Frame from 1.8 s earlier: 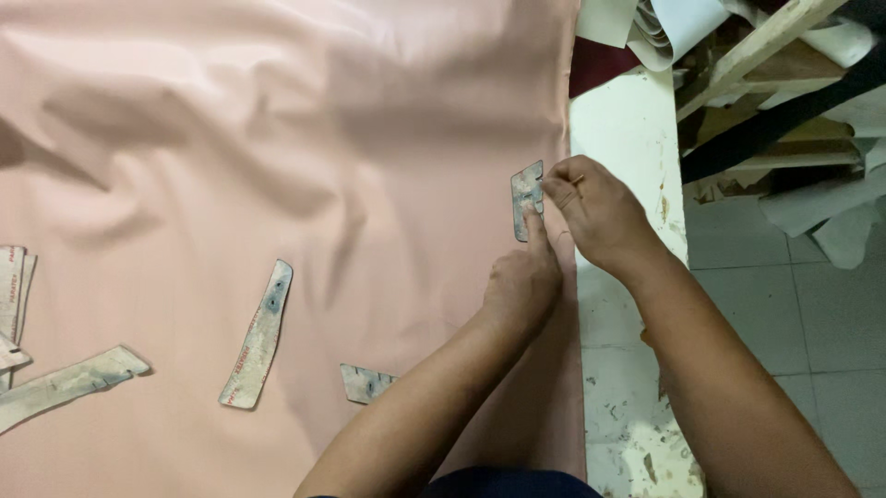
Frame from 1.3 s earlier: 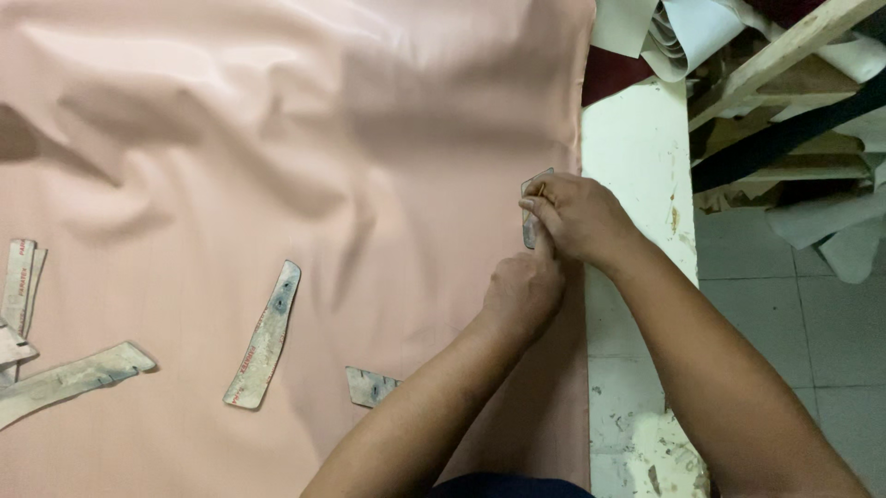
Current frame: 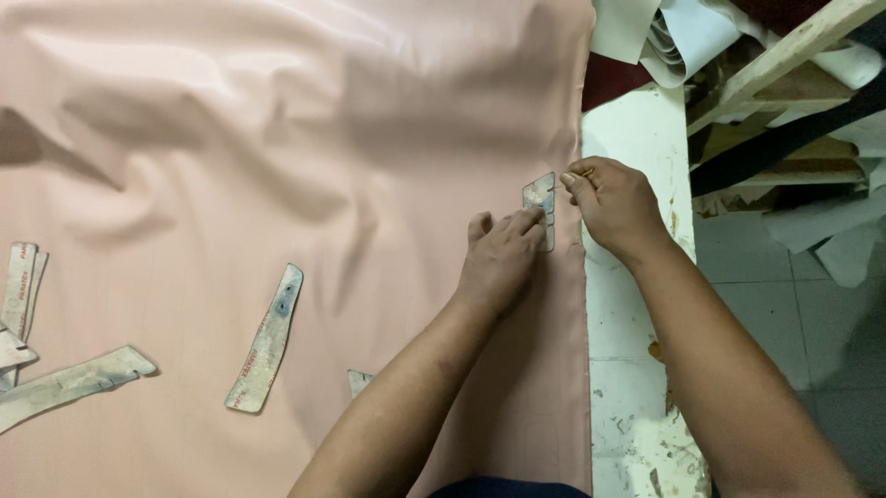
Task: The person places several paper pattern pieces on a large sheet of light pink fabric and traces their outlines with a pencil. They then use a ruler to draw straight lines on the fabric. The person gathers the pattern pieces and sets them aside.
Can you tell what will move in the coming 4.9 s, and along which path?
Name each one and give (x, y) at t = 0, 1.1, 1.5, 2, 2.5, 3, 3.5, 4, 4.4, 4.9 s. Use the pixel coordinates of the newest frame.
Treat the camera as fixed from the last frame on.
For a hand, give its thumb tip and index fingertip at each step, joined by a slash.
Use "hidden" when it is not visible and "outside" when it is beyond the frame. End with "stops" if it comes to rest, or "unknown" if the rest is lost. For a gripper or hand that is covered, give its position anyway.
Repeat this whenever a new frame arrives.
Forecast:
small notched cardboard pattern piece: (540, 209) (540, 211) (540, 210) (540, 212) (538, 213) (537, 213) (502, 207) (498, 213) stops
thin yellow marking pencil: (580, 174) (581, 241) (553, 244) (574, 203) (589, 209) (580, 214) (546, 237) (536, 245) stops
left hand: (525, 245)/(540, 233) (524, 245)/(528, 234) (523, 237)/(526, 227) (524, 247)/(522, 237) (522, 246)/(520, 235) (520, 245)/(520, 214) (481, 235)/(471, 206) (486, 245)/(481, 217) stops
right hand: (565, 177)/(566, 178) (568, 241)/(566, 239) (543, 246)/(543, 240) (564, 201)/(563, 200) (572, 212)/(561, 221) (559, 220)/(560, 211) (535, 242)/(527, 225) (527, 254)/(518, 235) stops

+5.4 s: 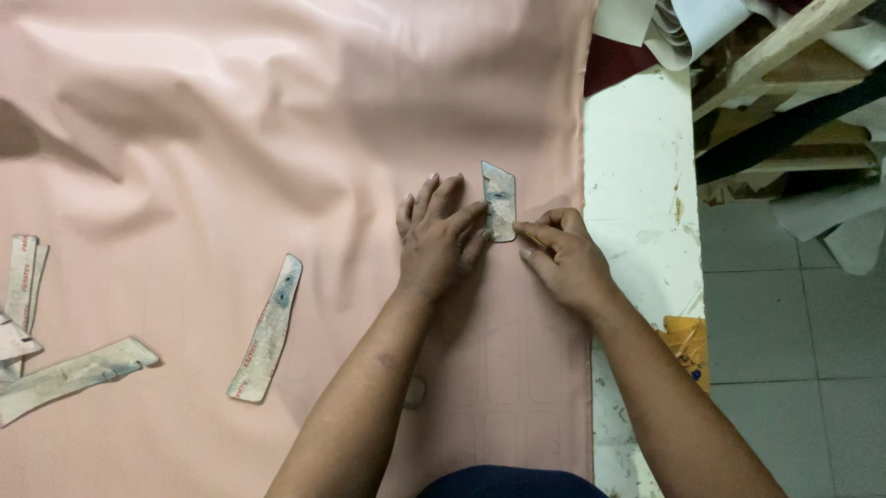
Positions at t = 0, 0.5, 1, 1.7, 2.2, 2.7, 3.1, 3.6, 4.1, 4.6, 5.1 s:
thin yellow marking pencil: (534, 238) (532, 239) (516, 199) (507, 192) (503, 173) (506, 156) (512, 148) (540, 206) (512, 235) (530, 195) hidden
left hand: (489, 234)/(484, 207) (488, 234)/(488, 207) (525, 272)/(514, 241) (525, 267)/(517, 241) (520, 255)/(512, 228) (503, 239)/(507, 232) (494, 240)/(503, 231) (492, 233)/(497, 222) (494, 236)/(495, 228) (495, 239)/(493, 232) (496, 239)/(484, 196)
right hand: (523, 251)/(517, 228) (523, 254)/(518, 228) (502, 202)/(503, 201) (493, 198)/(495, 198) (494, 177)/(496, 178) (493, 156)/(497, 157) (502, 153)/(507, 155) (530, 209)/(532, 207) (502, 240)/(506, 235) (522, 194)/(523, 192) (500, 195)/(511, 167)

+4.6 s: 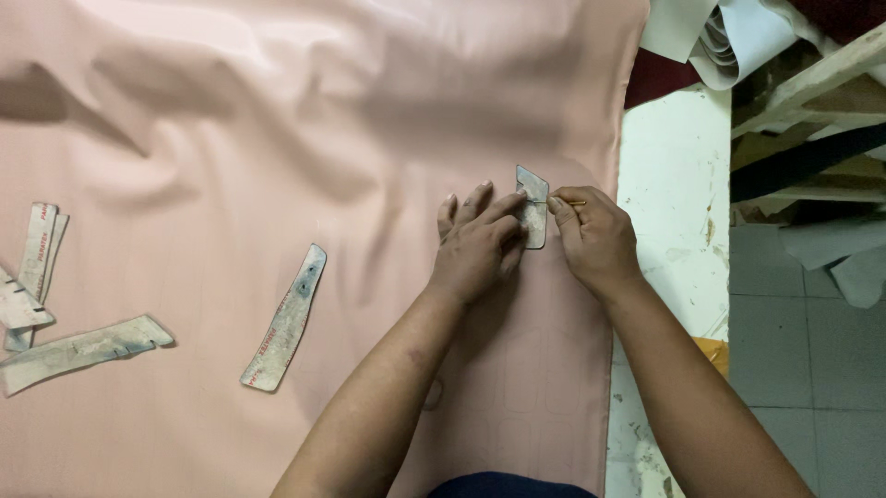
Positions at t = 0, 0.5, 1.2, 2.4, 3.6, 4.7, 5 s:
small notched cardboard pattern piece: (533, 208) (528, 204) (580, 137) (570, 143) stops
thin yellow marking pencil: (561, 202) hidden hidden hidden hidden (583, 147) (583, 135)
left hand: (520, 243)/(518, 236) (521, 243)/(513, 200) (545, 173)/(551, 130) (551, 176)/(558, 149) (555, 170)/(558, 150) (599, 219)/(606, 187) (592, 225)/(599, 190)
right hand: (553, 200)/(553, 198) (528, 199)/(541, 172) (583, 174)/(579, 157) (595, 170)/(587, 154) (589, 171)/(589, 152) (566, 155)/(561, 149) (568, 144)/(567, 137)

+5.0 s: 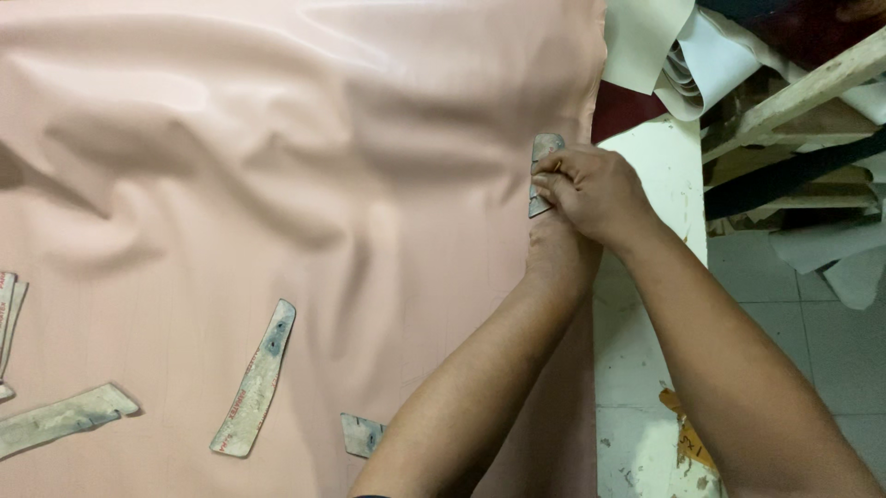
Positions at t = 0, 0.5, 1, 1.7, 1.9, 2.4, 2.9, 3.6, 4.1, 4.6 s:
thin yellow marking pencil: (552, 172) (564, 153) (560, 145) (555, 135) (555, 130) (571, 120) (587, 169) (561, 202) (579, 171) hidden
left hand: (571, 256)/(576, 220) (566, 234)/(553, 194) (573, 230)/(561, 194) (554, 203)/(560, 186) (554, 204)/(558, 189) (546, 200)/(558, 187) (540, 201)/(551, 187) (535, 203)/(533, 193) (531, 206)/(532, 196) (528, 203)/(520, 159)
right hand: (538, 181)/(537, 174) (546, 154)/(542, 147) (545, 150)/(544, 146) (542, 136)/(540, 132) (540, 133)/(539, 131) (555, 119)/(555, 113) (579, 170)/(578, 166) (551, 201)/(550, 194) (571, 170)/(570, 163) (534, 195)/(573, 152)

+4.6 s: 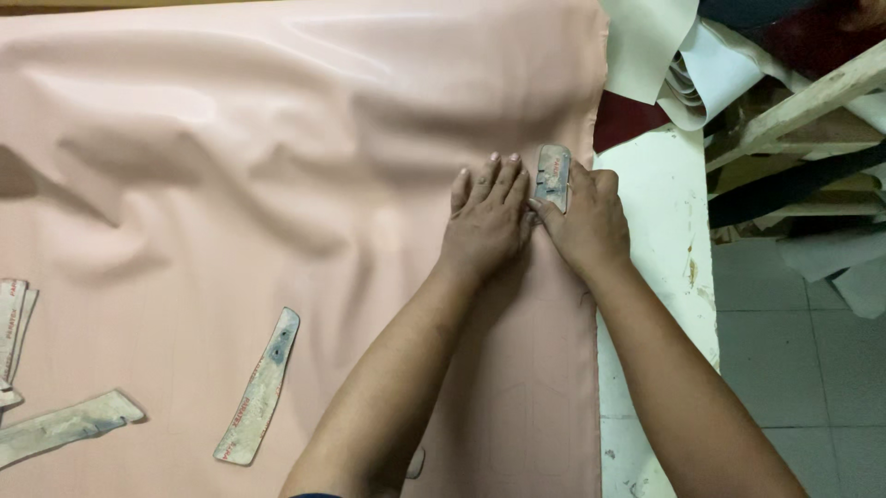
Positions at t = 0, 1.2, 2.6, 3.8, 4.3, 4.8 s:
small notched cardboard pattern piece: (552, 181) (515, 184) stops
left hand: (530, 213)/(523, 169) (496, 195)/(495, 167) (495, 198)/(493, 163) (497, 201)/(494, 168) (496, 202)/(496, 172) (537, 227)/(514, 191)
right hand: (537, 204)/(576, 161) (533, 207)/(529, 182) (531, 212)/(530, 180) (527, 219)/(525, 186) (526, 219)/(525, 189) (545, 144)/(541, 138)

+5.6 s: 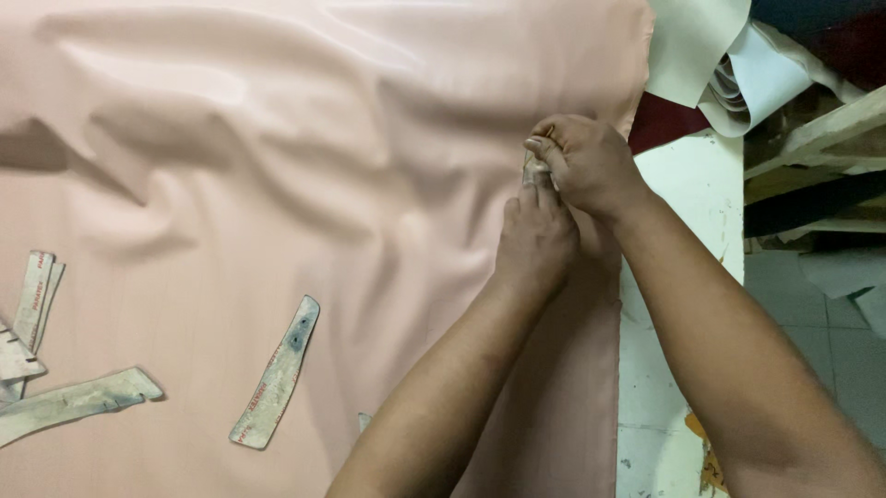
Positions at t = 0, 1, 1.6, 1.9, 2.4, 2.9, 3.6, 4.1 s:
small notched cardboard pattern piece: (536, 172) (544, 185) (542, 186) (541, 185) (541, 186) (541, 186) (538, 187) (516, 163)
thin yellow marking pencil: (541, 134) (577, 164) (576, 195) (568, 207) (572, 223) (568, 195) (559, 188) (598, 243)
left hand: (561, 211)/(545, 172) (534, 195)/(541, 188) (531, 204)/(536, 203) (527, 204)/(537, 201) (516, 205)/(531, 198) (531, 204)/(536, 183) (520, 200)/(535, 164) (523, 207)/(520, 187)
right hand: (532, 139)/(533, 142) (566, 160)/(568, 155) (572, 193)/(572, 190) (566, 203)/(566, 200) (565, 224)/(566, 221) (564, 193)/(563, 191) (553, 188)/(557, 185) (593, 249)/(600, 236)

